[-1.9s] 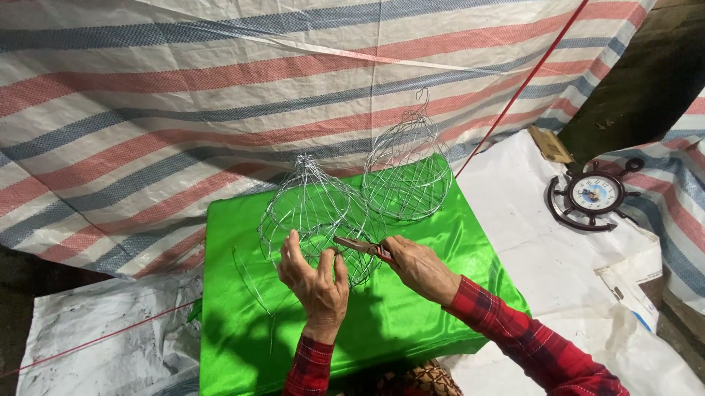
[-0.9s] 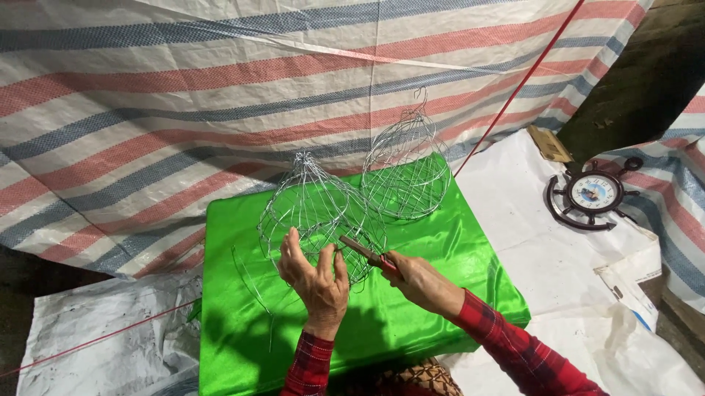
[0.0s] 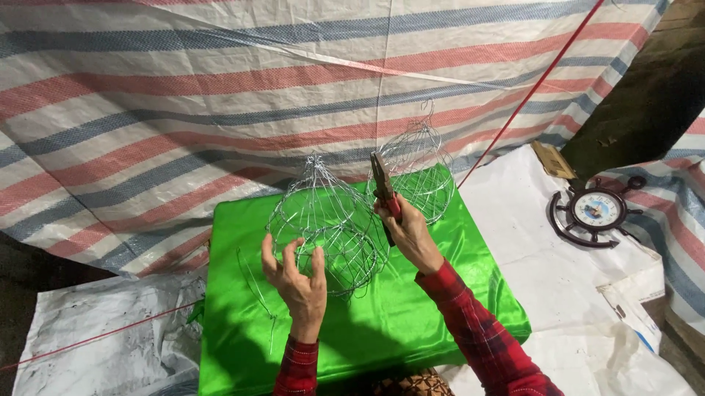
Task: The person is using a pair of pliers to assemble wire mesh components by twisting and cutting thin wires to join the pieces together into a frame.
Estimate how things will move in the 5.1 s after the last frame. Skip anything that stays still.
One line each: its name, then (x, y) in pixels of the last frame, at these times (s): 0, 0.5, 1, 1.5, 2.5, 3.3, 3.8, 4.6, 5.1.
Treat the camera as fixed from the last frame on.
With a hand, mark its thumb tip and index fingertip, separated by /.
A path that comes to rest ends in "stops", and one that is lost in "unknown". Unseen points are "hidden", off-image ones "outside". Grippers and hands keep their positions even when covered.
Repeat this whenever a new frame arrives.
red-handled pliers: (387, 199) (381, 199) (388, 233) (380, 271) (356, 280) (357, 276) (350, 268) (365, 300) (379, 297)
left hand: (317, 248)/(302, 245) (301, 242)/(296, 248) (276, 208)/(280, 220) (289, 240)/(279, 229) (331, 249)/(327, 253) (332, 247)/(327, 252) (330, 245)/(329, 242) (333, 247)/(327, 247) (329, 258)/(324, 249)
right hand: (383, 213)/(379, 213) (371, 215)/(374, 212) (371, 248)/(368, 241) (376, 284)/(368, 283) (359, 283)/(347, 283) (357, 276)/(350, 278) (345, 269)/(332, 270) (364, 302)/(356, 302) (379, 300)/(372, 301)

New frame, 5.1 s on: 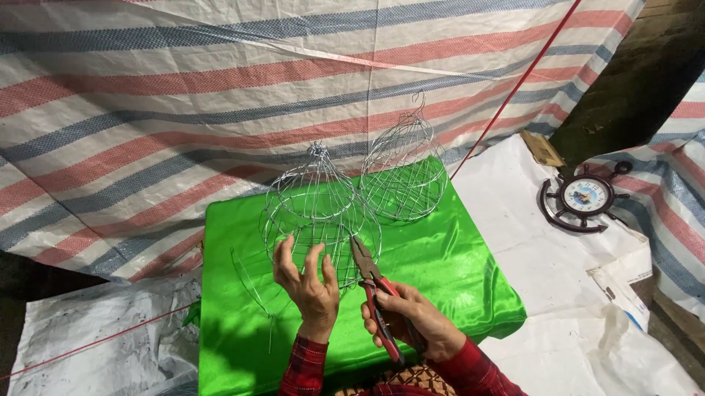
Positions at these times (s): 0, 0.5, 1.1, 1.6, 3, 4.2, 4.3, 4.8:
red-handled pliers: (377, 291) (361, 305) (352, 295) (357, 304) (375, 304) (372, 294) (372, 295) (377, 289)
left hand: (324, 254)/(319, 246) (326, 278)/(319, 260) (326, 277)/(332, 273) (329, 282)/(328, 276) (338, 289)/(333, 273) (345, 281)/(336, 271) stops
right hand: (376, 294)/(370, 296) (360, 309)/(352, 309) (353, 300)/(349, 300) (358, 310)/(351, 310) (378, 309)/(369, 311) (379, 299)/(368, 296) (377, 298)/(366, 298) (385, 284)/(375, 292)

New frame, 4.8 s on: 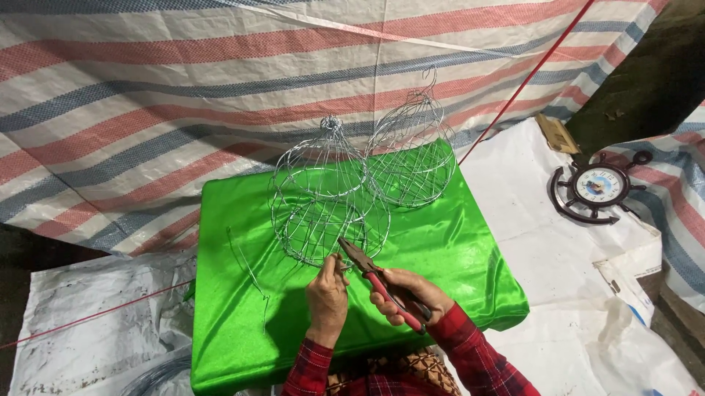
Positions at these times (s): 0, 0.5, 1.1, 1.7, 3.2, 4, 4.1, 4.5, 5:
red-handled pliers: (376, 278) (403, 265) (390, 276) (371, 272) (375, 285) (377, 291) (375, 289) (368, 295) (355, 283)
left hand: (340, 268)/(339, 257) (333, 255)/(327, 243) (347, 232)/(323, 216) (342, 231)/(323, 217) (353, 219)/(336, 217) (309, 213)/(301, 211) (314, 217)/(306, 208) (306, 269)/(303, 262) (312, 265)/(307, 254)
right hand: (385, 274)/(373, 281) (405, 274)/(401, 273) (394, 285)/(385, 284) (366, 285)/(364, 284) (372, 297)/(366, 287) (377, 307)/(369, 295) (376, 304)/(366, 291) (376, 302)/(364, 300) (364, 289)/(353, 292)

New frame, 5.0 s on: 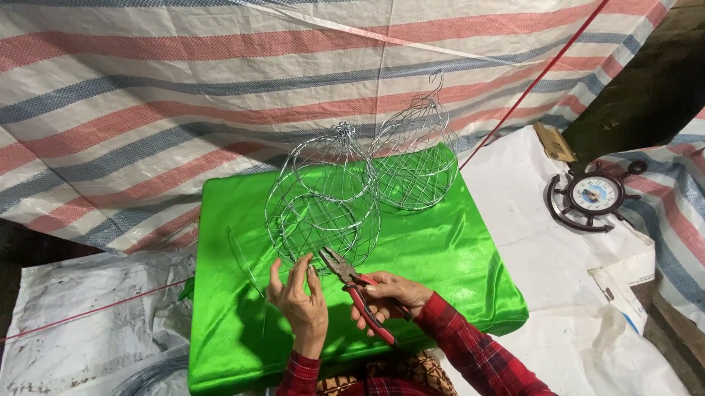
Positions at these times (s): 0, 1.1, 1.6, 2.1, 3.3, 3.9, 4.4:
red-handled pliers: (357, 287) (354, 282) (359, 290) (372, 298) (377, 288) (375, 265) (360, 267)
left hand: (313, 268)/(308, 257) (315, 260)/(322, 264) (313, 265)/(312, 254) (320, 286)/(317, 277) (332, 277)/(324, 260) (344, 256)/(338, 237) (316, 235)/(310, 219)
right hand: (366, 293)/(354, 296) (356, 288)/(355, 294) (365, 300)/(358, 300) (380, 306)/(372, 305) (385, 298)/(373, 293) (382, 275)/(368, 267) (367, 276)/(355, 273)

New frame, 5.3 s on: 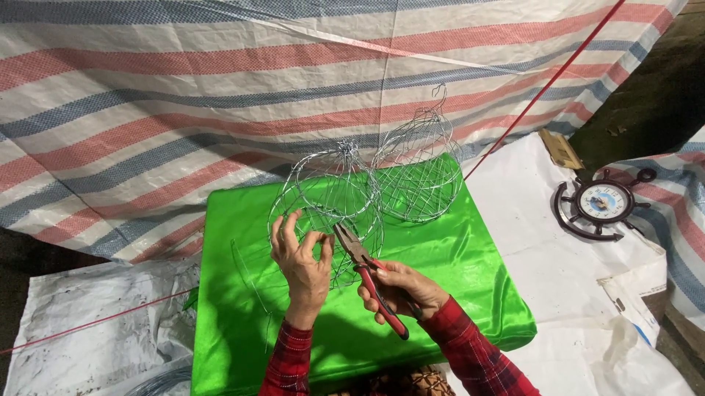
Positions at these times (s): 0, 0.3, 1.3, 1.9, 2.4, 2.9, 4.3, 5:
red-handled pliers: (368, 271) (369, 272) (367, 265) (356, 248) (361, 246) (363, 249) (351, 247) (357, 244)
left hand: (327, 236)/(320, 239) (332, 235)/(321, 241) (327, 218)/(323, 205) (321, 211)/(318, 207) (324, 205)/(321, 207) (325, 208)/(322, 209) (306, 227)/(307, 225) (319, 218)/(315, 211)
right hand: (378, 277)/(365, 276) (374, 274)/(367, 279) (375, 272)/(360, 273) (364, 253)/(350, 250) (366, 251)/(355, 251) (365, 254)/(356, 256) (363, 249)/(347, 251) (370, 242)/(351, 245)

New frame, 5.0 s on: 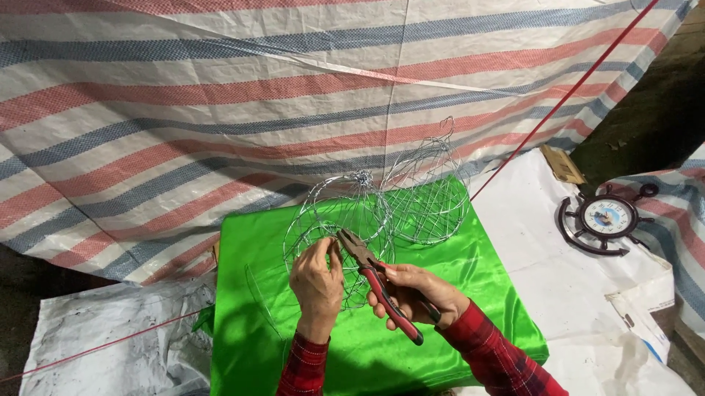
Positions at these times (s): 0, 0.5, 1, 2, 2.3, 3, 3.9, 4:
red-handled pliers: (374, 276) (373, 275) (373, 278) (417, 293) (418, 294) (414, 294) (385, 333) (381, 336)
wire cage frame with knotted top: (340, 241) (342, 240) (343, 241) (344, 242) (336, 240) (328, 276) stops
left hand: (335, 247)/(331, 241) (340, 249)/(337, 244) (341, 246)/(339, 248) (356, 222)/(327, 206) (335, 212)/(313, 200) (299, 248)/(308, 219) (320, 281)/(311, 274) (321, 281)/(317, 276)
right hand: (387, 275)/(368, 276) (385, 274)/(365, 277) (378, 278)/(370, 284) (417, 294)/(412, 291) (420, 296)/(412, 291) (417, 296)/(409, 291) (397, 349)/(376, 337) (392, 353)/(371, 342)

